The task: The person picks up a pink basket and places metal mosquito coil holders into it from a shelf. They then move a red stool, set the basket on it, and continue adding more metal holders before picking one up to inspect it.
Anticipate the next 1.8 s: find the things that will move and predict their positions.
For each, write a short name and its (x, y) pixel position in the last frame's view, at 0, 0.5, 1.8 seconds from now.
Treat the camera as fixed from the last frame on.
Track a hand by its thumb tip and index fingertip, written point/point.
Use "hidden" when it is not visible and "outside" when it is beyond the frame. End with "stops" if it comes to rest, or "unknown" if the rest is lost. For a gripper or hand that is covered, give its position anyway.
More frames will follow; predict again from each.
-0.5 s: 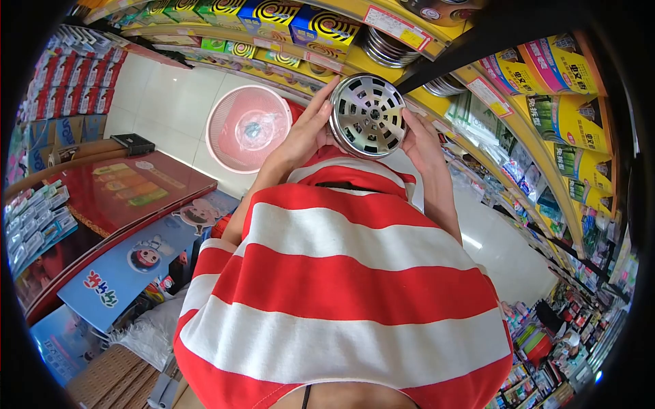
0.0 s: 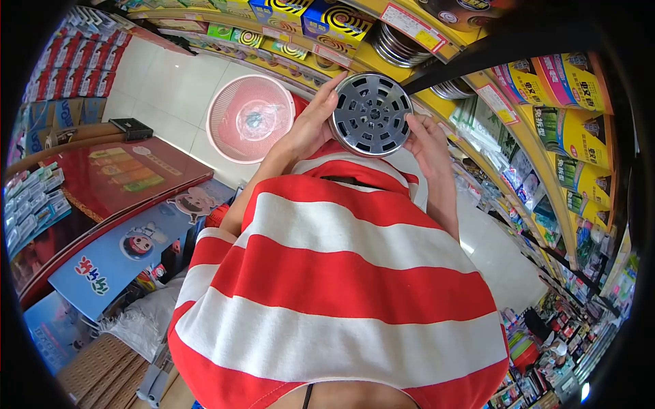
left hand: (336, 92)/(346, 77) (349, 103)/(350, 81) (346, 103)/(342, 81)
right hand: (412, 118)/(405, 119) (404, 124)/(396, 124) (396, 122)/(390, 118)

